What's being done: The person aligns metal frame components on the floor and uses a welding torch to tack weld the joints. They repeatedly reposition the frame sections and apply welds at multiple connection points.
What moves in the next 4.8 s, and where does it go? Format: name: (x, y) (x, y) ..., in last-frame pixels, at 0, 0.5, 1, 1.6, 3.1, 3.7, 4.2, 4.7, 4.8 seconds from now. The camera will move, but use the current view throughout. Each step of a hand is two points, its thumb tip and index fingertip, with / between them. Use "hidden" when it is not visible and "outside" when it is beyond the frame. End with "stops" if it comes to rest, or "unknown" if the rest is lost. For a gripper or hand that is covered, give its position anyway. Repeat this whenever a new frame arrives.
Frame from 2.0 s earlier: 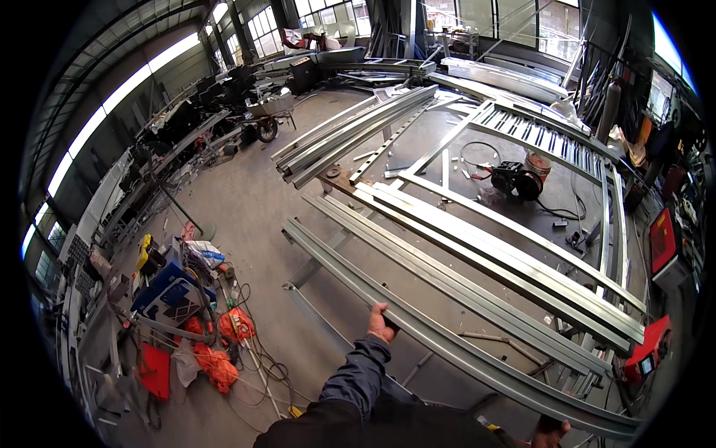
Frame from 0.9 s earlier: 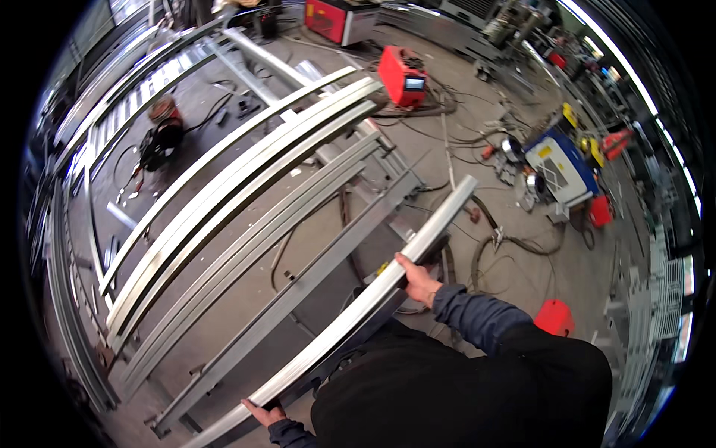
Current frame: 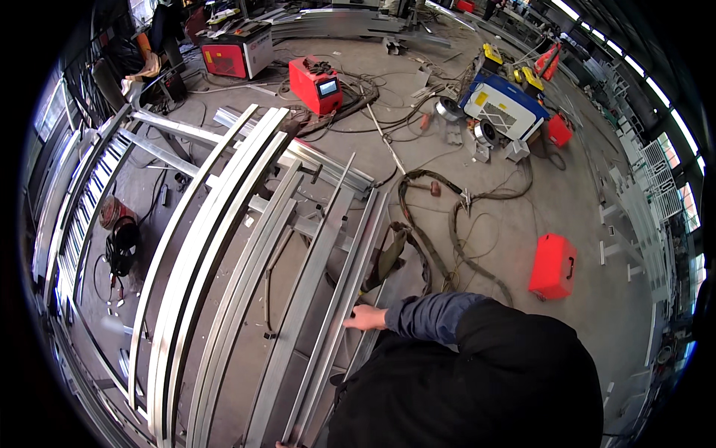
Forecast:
long galvanized steel channel: (332, 333) outside stops
silver welding torch with yellow grip: (361, 301) (357, 308) (352, 314) (367, 347) outside outside outside outside outside
left hand: (280, 424)/(275, 424) (297, 388)/(289, 387) (326, 367)/(317, 363) (341, 432)/(334, 423) outside outside outside outside outside
right hand: (345, 323)/(353, 322) (367, 309)/(368, 307) (366, 301)/(365, 299) (404, 341)/(389, 335) outside outside outside outside outside

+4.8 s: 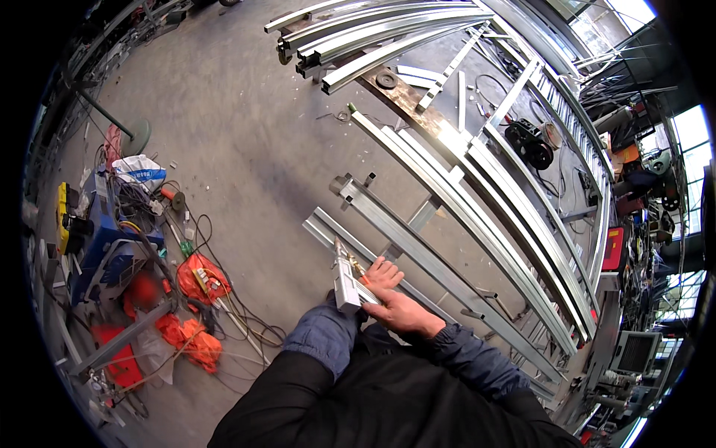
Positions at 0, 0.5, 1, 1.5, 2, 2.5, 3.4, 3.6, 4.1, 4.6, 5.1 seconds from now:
silver welding torch with yellow grip: (350, 287) (344, 286) (342, 286) (342, 287) (345, 289) (347, 290) (427, 286) (421, 259) (390, 240) stops
left hand: (391, 285)/(398, 275) (392, 284)/(398, 274) (393, 283)/(398, 273) (393, 284)/(398, 273) (392, 283)/(398, 273) (392, 282)/(398, 273) (393, 299)/(395, 282) (392, 303)/(397, 283) stops
right hand: (366, 308)/(361, 289) (360, 308)/(359, 289) (357, 308)/(357, 292) (358, 309)/(357, 292) (360, 309)/(358, 294) (362, 310)/(360, 291) (440, 300)/(424, 296) (437, 267)/(425, 278) (405, 241)/(395, 263) (405, 240)/(401, 265) (405, 241)/(402, 266)

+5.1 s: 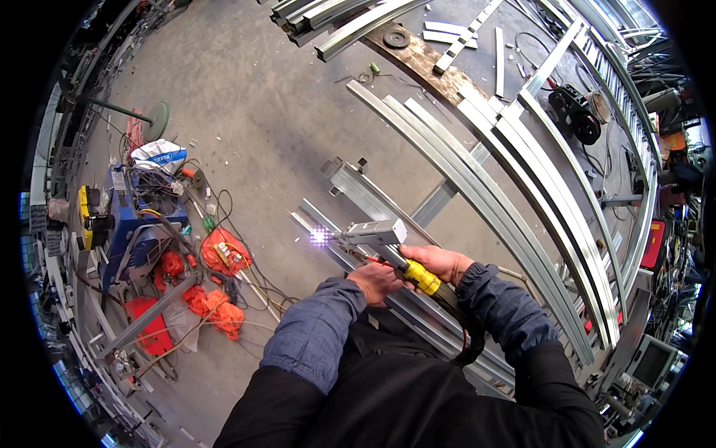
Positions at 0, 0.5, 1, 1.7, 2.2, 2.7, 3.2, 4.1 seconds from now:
silver welding torch with yellow grip: (385, 241) (385, 243) (387, 245) (396, 253) (465, 343) (463, 390) stops
left hand: (384, 306)/(400, 282) (384, 306)/(399, 282) (383, 306)/(399, 281) (384, 306)/(397, 282) (386, 304)/(396, 280) (397, 312)/(417, 285) (430, 336)/(448, 311) (425, 334)/(447, 310)
right hand: (401, 244)/(396, 272) (402, 248)/(398, 274) (403, 250)/(399, 275) (415, 264)/(407, 287) (465, 366)/(463, 342) (468, 405)/(463, 387) stops

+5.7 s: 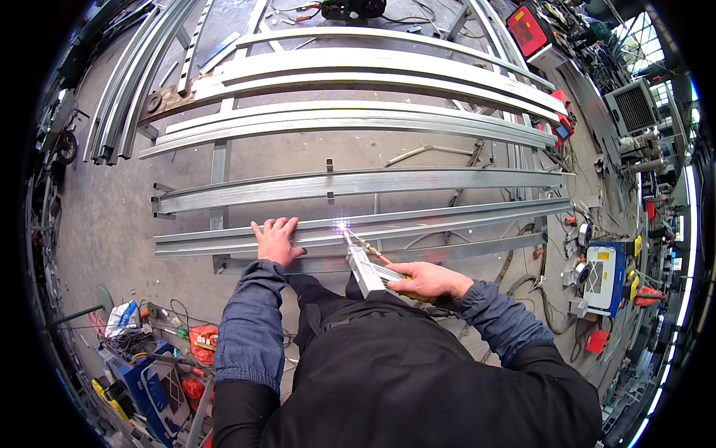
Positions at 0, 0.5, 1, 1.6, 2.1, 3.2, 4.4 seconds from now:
silver welding torch with yellow grip: (368, 273) (371, 273) (380, 273) (415, 219) (390, 203) (389, 202) (395, 205)
right hand: (389, 286)/(382, 272) (392, 286)/(383, 272) (402, 285)/(389, 269) (434, 224)/(424, 237) (402, 196)/(403, 212) (403, 196)/(402, 212) (408, 199)/(409, 216)

